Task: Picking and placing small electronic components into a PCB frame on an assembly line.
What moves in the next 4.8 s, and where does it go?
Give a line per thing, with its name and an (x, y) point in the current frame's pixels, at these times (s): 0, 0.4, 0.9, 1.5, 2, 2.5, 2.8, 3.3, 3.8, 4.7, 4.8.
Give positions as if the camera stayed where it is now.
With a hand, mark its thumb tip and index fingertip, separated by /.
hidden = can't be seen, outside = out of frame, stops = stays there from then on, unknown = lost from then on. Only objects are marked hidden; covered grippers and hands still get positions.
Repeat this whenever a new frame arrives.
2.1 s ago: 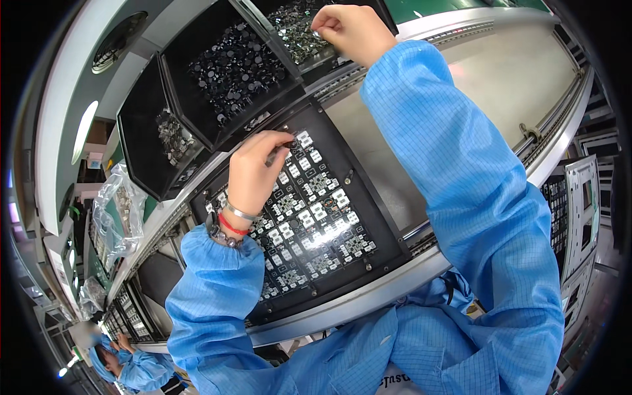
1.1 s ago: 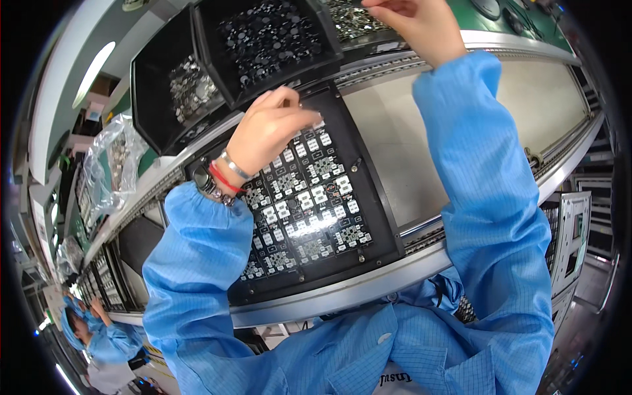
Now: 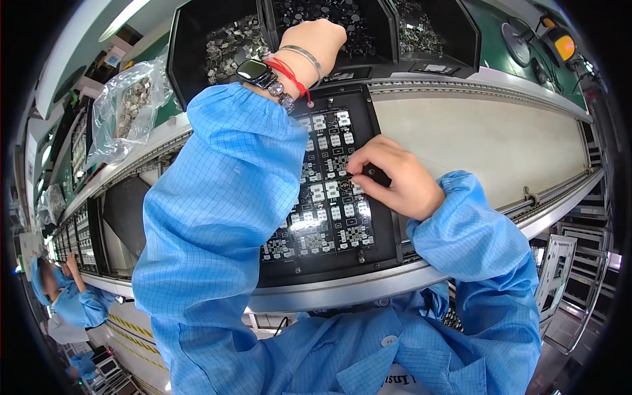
black carrier tray with circuit board: (308, 188) (308, 188) (308, 188) (308, 188) (293, 181) (292, 206) (295, 230) stops
left hand: (320, 49)/(327, 49) (354, 122)/(364, 115) (333, 193)/(351, 172) (341, 194)/(356, 179) (361, 232)/(355, 210) (238, 393)/outside (296, 389)/(285, 394) outside outside outside outside
right hand: (361, 179)/(356, 171) (384, 163)/(379, 154) (380, 169)/(375, 159) (385, 174)/(380, 164) (411, 152)/(409, 147) (384, 150)/(381, 141) (428, 199)/(388, 174) (454, 278)/(430, 294) (433, 294)/(398, 314) (411, 310)/(394, 326) (411, 310)/(395, 324)

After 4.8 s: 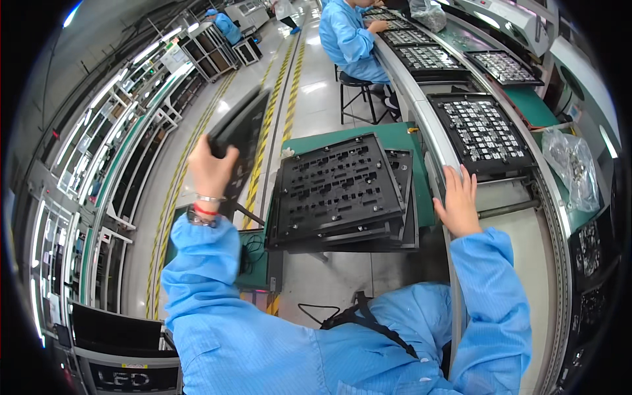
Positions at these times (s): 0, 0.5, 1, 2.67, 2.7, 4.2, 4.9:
black slotted carrier tray: (240, 143) (332, 176) (332, 176) (344, 169) (352, 166) (507, 380) (503, 393)
left hand: (236, 146)/(218, 141) (257, 165)/(266, 167) (235, 311)/(230, 313) (343, 285)/(351, 282) (349, 287)/(357, 284) (531, 321)/(528, 324) (531, 333)/(523, 345)
right hand: (439, 201)/(448, 168) (449, 210)/(445, 173) (452, 217)/(447, 191) (387, 170)/(390, 160) (397, 174)/(401, 162) outside unknown

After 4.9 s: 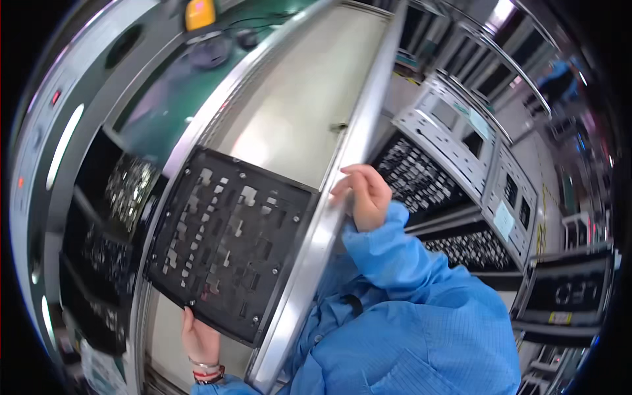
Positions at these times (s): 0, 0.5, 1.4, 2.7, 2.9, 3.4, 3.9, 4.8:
black slotted carrier tray: (229, 242) (243, 215) (236, 219) (226, 228) stops
black and white circuit board panel: hidden (412, 178) (410, 189) (276, 85) (246, 85) (249, 80) (261, 60) (264, 60)
left hand: (187, 305)/(196, 286) (190, 280)/(203, 264) (187, 282)/(194, 267) (196, 306)/(193, 285) (199, 313)/(198, 293) (198, 314)/(201, 299) stops
right hand: (354, 174)/(341, 169) (433, 179)/(422, 179) (404, 227)/(401, 219) (310, 121)/(302, 115) (281, 114)/(275, 114) (285, 106)/(280, 110) (294, 86)/(289, 90) (301, 81)/(298, 87)

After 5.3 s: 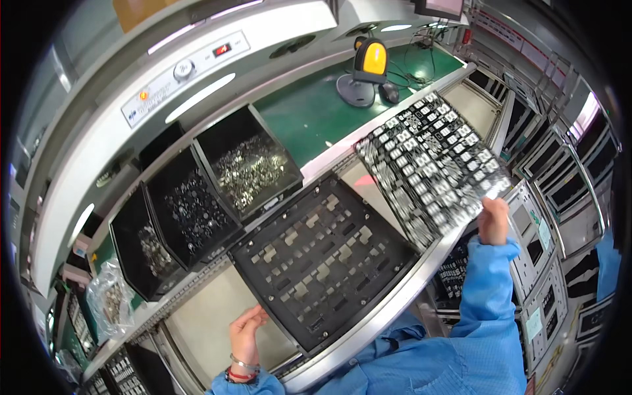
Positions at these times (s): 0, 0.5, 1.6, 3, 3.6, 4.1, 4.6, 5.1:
black and white circuit board panel: (434, 166) (370, 234) (311, 264) (316, 262) stops
left hand: (258, 317)/(262, 305) (275, 321)/(272, 297) (325, 340)/(316, 313) (253, 259)/(243, 246) (257, 261)/(252, 250) (254, 262)/(253, 253) (229, 272)/(227, 262) (254, 322)/(237, 304)
right hand: (483, 196)/(481, 202) (405, 163)/(395, 169) (379, 278)/(364, 266) (346, 233)/(338, 226) (296, 212)/(297, 208) (330, 187)/(323, 179) (302, 207)/(307, 204) (250, 194)/(250, 192)

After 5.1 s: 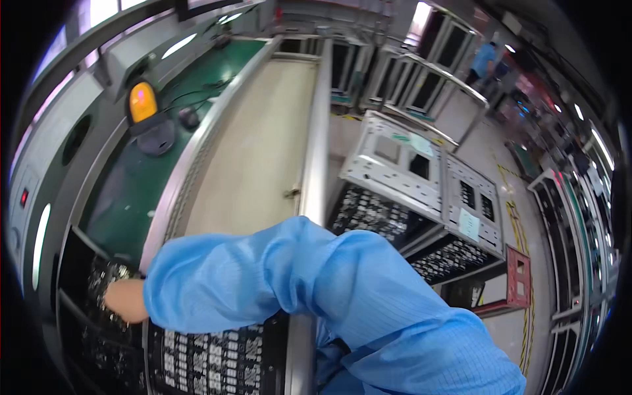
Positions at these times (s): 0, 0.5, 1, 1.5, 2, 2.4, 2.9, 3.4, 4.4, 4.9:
left hand: outside (196, 390)/(180, 374) (134, 353)/(131, 347) (132, 348)/(129, 339) (130, 351)/(125, 342) (176, 356)/(169, 344) (176, 351)/(169, 342) (176, 349)/(172, 337) (128, 351)/(127, 341) (118, 336)/(120, 338)
right hand: (127, 316)/(127, 313) (133, 294)/(131, 293) (123, 282)/(120, 283) (181, 331)/(175, 335) (182, 336)/(174, 338) (122, 283)/(116, 278) (127, 286)/(129, 287) (125, 285)/(126, 285) (207, 343)/(199, 346) (229, 351)/(222, 352)

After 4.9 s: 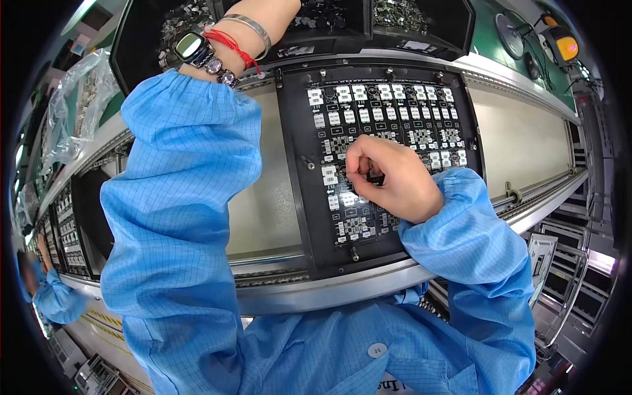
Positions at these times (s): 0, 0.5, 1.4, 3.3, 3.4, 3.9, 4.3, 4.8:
left hand: (282, 16)/(278, 20) (305, 57)/(318, 47) (321, 177)/(337, 166) (326, 17)/(326, 15) (357, 17)/(366, 14) (360, 98)/(367, 87) (340, 92)/(350, 78) (342, 94)/(358, 87)
right hand: (356, 177)/(359, 170) (384, 116)/(385, 94) (416, 9)/(407, 3) (369, 99)/(369, 92) (410, 50)/(408, 44) (408, 24)/(401, 16) (434, 20)/(425, 13) (437, 25)/(433, 19)

